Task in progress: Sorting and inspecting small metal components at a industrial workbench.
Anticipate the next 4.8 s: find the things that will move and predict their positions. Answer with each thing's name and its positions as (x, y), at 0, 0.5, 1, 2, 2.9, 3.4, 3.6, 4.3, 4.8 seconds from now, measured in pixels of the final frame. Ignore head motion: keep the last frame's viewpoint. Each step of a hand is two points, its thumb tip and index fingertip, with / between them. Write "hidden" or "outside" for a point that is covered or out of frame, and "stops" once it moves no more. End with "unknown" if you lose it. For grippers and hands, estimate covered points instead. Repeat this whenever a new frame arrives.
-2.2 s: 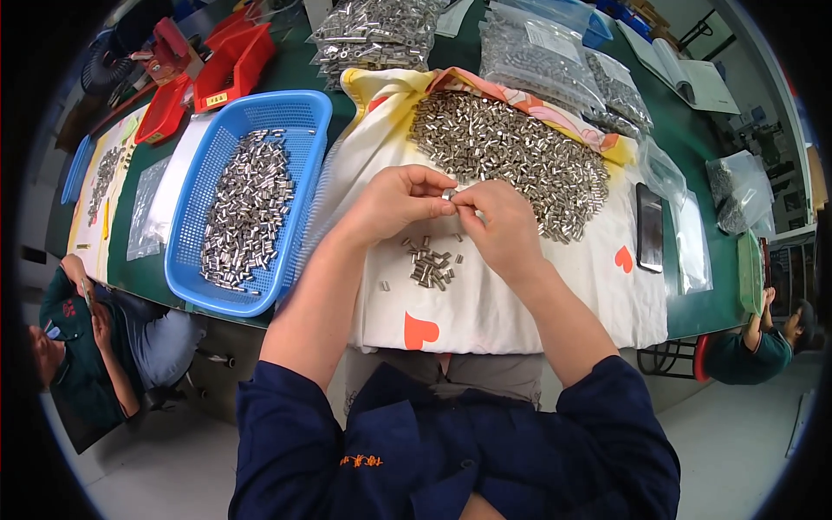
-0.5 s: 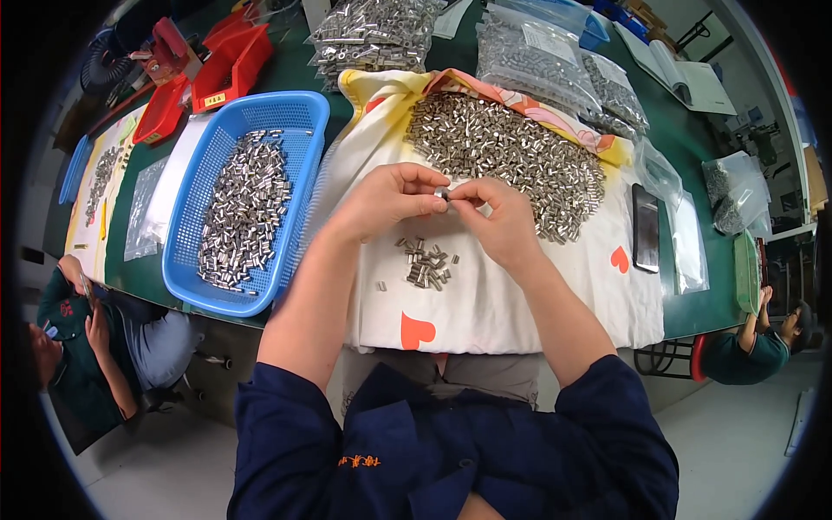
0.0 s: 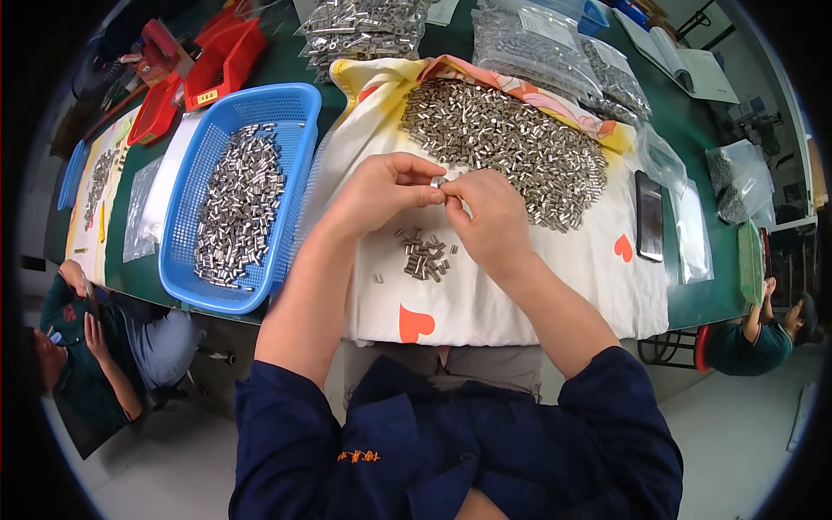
silver ring gauge: (437, 183) (430, 207) (426, 230) (427, 199) (410, 203) (398, 191) (398, 191) (420, 204) (432, 209)
small metal sleeve: hidden hidden hidden hidden hidden (418, 197) (418, 197) (438, 196) hidden
left hand: (437, 196)/(440, 176) (425, 219)/(432, 195) (425, 247)/(430, 225) (426, 210)/(431, 188) (405, 213)/(416, 189) (395, 199)/(402, 174) (395, 199)/(402, 174) (419, 216)/(426, 193) (432, 224)/(439, 202)
right hand: (452, 196)/(453, 192) (448, 191)/(451, 187) (439, 187)/(438, 181) (445, 206)/(444, 199) (453, 182)/(453, 183) (425, 201)/(426, 195) (429, 200)/(431, 199) (445, 204)/(443, 196) (486, 180)/(489, 179)

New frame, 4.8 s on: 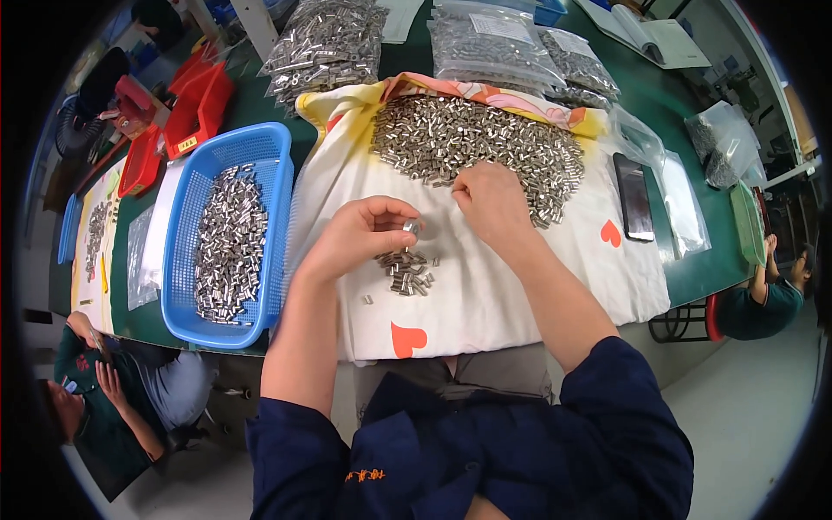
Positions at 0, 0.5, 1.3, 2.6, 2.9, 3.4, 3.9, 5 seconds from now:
silver ring gauge: (410, 226) (409, 212) (410, 209) (407, 210) (409, 212) (415, 228) (407, 205) (410, 209)
small metal sleeve: hidden hidden hidden hidden hidden (440, 178) (413, 207) hidden
left hand: (410, 240)/(416, 218) (407, 222)/(409, 199) (410, 221)/(411, 200) (408, 222)/(411, 199) (411, 223)/(413, 202) (415, 239)/(419, 219) (407, 217)/(410, 196) (412, 221)/(413, 202)
right hand: (460, 189)/(464, 188) (425, 221)/(426, 214) (422, 218)/(425, 214) (428, 217)/(424, 213) (422, 219)/(427, 213) (444, 186)/(445, 181) (428, 215)/(423, 209) (425, 218)/(426, 213)

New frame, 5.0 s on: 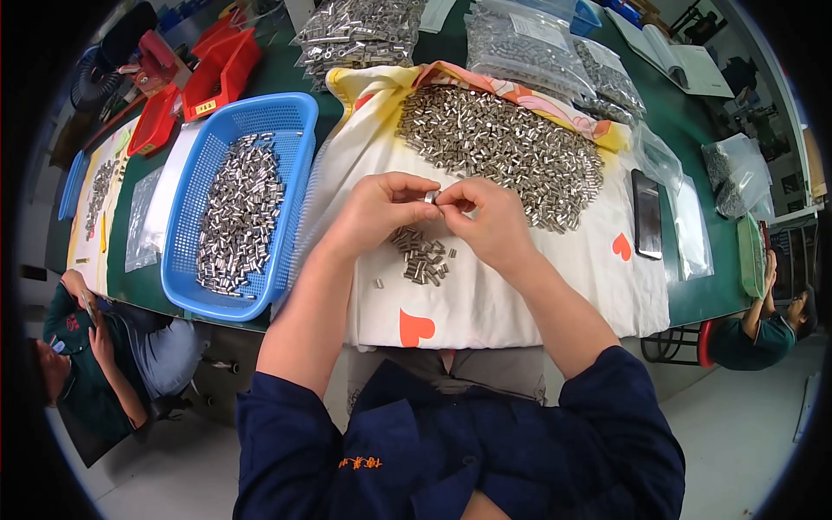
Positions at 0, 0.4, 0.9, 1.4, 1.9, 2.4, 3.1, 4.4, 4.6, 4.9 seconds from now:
silver ring gauge: (432, 198) (432, 198) (431, 224) (428, 192) (429, 195) (439, 221) (428, 189) (448, 259) (439, 264) (432, 266)
small metal sleeve: hidden hidden (472, 170) (439, 192) (436, 198) hidden hidden hidden hidden hidden
small metal sleeve: hidden hidden hidden hidden hidden (459, 168) (435, 190) hidden hidden hidden
left hand: (433, 210)/(435, 190) (434, 211)/(436, 189) (431, 238)/(439, 214) (426, 203)/(431, 182) (429, 205)/(432, 185) (439, 236)/(443, 216) (428, 201)/(430, 178) (440, 277)/(447, 251) (434, 282)/(440, 258) (425, 282)/(435, 258)
right hand: (446, 208)/(448, 203) (446, 206)/(450, 203) (479, 174)/(480, 172) (450, 199)/(448, 193) (441, 204)/(443, 198) (470, 175)/(468, 165) (447, 198)/(443, 191) (434, 151)/(434, 134) (491, 151)/(494, 138) (522, 148)/(526, 141)

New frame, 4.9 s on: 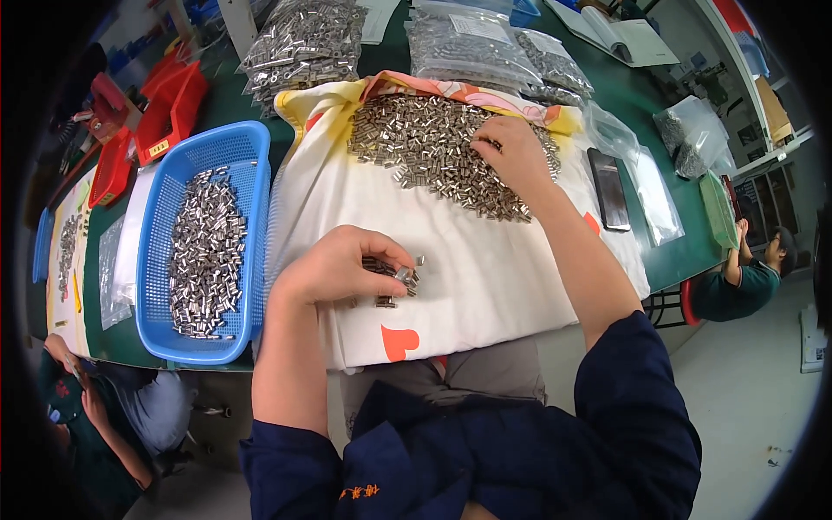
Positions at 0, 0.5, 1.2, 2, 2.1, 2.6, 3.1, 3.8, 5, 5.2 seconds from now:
silver ring gauge: (406, 277) (397, 241) (391, 204) (397, 232) (396, 229) (390, 207) (393, 213) (391, 206) (393, 224) (396, 226)
small metal sleeve: hidden (479, 130) (398, 205) hidden hidden hidden hidden hidden hidden hidden
small metal sleeve: hidden hidden hidden (407, 185) (406, 186) (397, 207) (399, 214) (403, 196) hidden hidden
left hand: (401, 294)/(407, 268) (394, 256)/(399, 232) (390, 215)/(391, 191) (399, 248)/(404, 226) (399, 247)/(402, 224) (392, 218)/(392, 195) (397, 225)/(396, 204) (393, 225)/(395, 202) (392, 235)/(395, 215) (397, 241)/(399, 221)
right hand: (477, 145)/(480, 138) (481, 137)/(482, 134) (411, 209)/(409, 202) (420, 187)/(420, 182) (418, 190)/(418, 185) (407, 215)/(407, 206) (409, 222)/(407, 209) (414, 202)/(410, 199) (418, 204)/(417, 195) (429, 184)/(425, 175)

